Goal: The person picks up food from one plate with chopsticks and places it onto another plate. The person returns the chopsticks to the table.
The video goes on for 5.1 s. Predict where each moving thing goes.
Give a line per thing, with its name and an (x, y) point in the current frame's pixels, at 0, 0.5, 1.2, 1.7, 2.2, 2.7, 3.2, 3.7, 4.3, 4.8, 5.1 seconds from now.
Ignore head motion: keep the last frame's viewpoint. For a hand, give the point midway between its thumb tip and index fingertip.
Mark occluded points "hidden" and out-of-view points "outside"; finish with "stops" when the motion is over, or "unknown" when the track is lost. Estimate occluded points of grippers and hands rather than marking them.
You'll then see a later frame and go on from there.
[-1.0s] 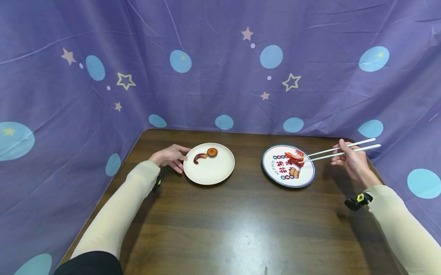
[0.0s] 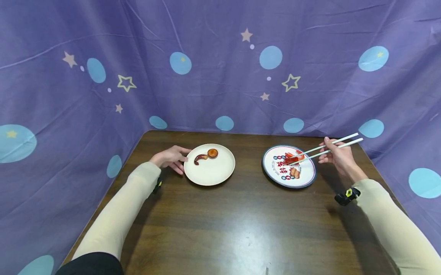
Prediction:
pair of pale chopsticks: (324, 150) (322, 150) (320, 144) (317, 139) (313, 137) (309, 136) (305, 136) (297, 137) (289, 137) (282, 136) (280, 136)
dark red rib piece: (291, 160) (291, 160) (290, 157) (288, 154) (284, 154) (282, 153) (278, 153) (270, 153) (263, 153) (258, 152) (254, 152)
right hand: (317, 142) (315, 142) (313, 136) (309, 132) (305, 131) (302, 129) (297, 130) (290, 131) (283, 130) (276, 129) (273, 129)

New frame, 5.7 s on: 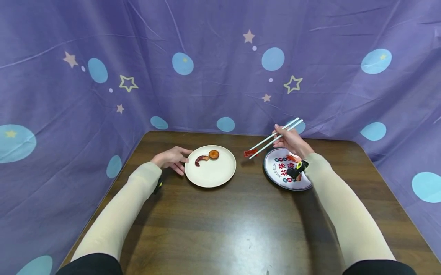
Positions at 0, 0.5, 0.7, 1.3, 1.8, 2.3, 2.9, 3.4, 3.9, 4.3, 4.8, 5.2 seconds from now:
pair of pale chopsticks: (276, 137) (269, 136) (266, 136) (255, 138) (247, 141) (239, 144) (231, 146) (226, 147) stops
dark red rib piece: (250, 153) (244, 152) (242, 152) (231, 155) (224, 158) (215, 161) (208, 163) (203, 165) stops
right hand: (269, 129) (262, 128) (260, 128) (249, 131) (240, 134) (232, 136) (223, 138) (219, 140) stops

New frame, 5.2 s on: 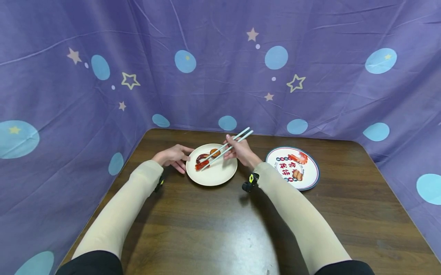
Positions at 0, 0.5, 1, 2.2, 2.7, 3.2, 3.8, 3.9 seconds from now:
pair of pale chopsticks: (226, 147) (229, 146) (232, 145) (242, 143) (249, 143) (258, 144) (271, 146) (272, 146)
right hand: (220, 139) (223, 138) (227, 136) (237, 136) (243, 136) (254, 136) (266, 138) (267, 138)

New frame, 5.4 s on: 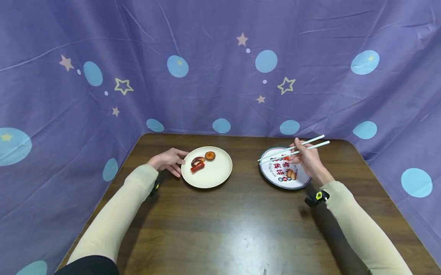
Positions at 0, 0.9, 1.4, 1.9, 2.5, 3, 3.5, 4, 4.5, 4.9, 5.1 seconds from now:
pair of pale chopsticks: (293, 150) (315, 152) (328, 157) (331, 162) (330, 164) (322, 160) (324, 161) (321, 159) (319, 159) stops
striped pork belly piece: (291, 174) (291, 174) (291, 174) (291, 174) (291, 174) (286, 172) (284, 172) stops
right hand: (288, 143) (305, 147) (318, 151) (324, 154) (322, 157) (313, 154) (314, 154) (312, 153) stops

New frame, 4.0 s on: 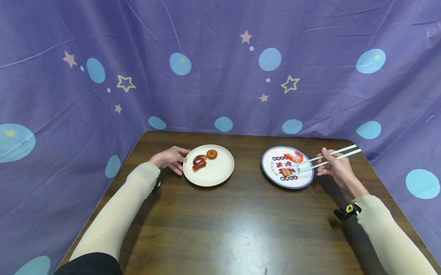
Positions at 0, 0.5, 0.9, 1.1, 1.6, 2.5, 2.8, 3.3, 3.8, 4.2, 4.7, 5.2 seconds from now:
pair of pale chopsticks: (324, 159) (322, 158) (320, 158) (321, 157) (318, 151) (315, 143) (313, 141) (310, 137) (305, 136) (298, 136) (290, 134) (284, 133)
striped pork belly piece: (286, 173) (285, 173) (285, 173) (284, 171) (282, 165) (283, 158) (281, 156) (279, 153) (274, 151) (268, 151) (260, 151) (255, 149)
right hand: (315, 153) (314, 153) (313, 152) (313, 150) (312, 145) (308, 136) (307, 134) (304, 131) (300, 129) (293, 129) (284, 127) (279, 126)

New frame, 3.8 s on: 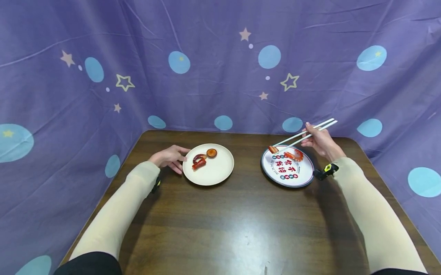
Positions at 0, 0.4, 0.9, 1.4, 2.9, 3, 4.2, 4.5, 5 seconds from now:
pair of pale chopsticks: (305, 134) (298, 134) (290, 133) (284, 132) (260, 133) (259, 134) (245, 139) (242, 141) (239, 141)
striped pork belly piece: (274, 150) (267, 150) (260, 149) (255, 148) (233, 151) (231, 152) (219, 158) (216, 159) (213, 161)
right hand: (300, 128) (293, 128) (284, 125) (278, 124) (255, 125) (253, 126) (238, 133) (235, 133) (232, 135)

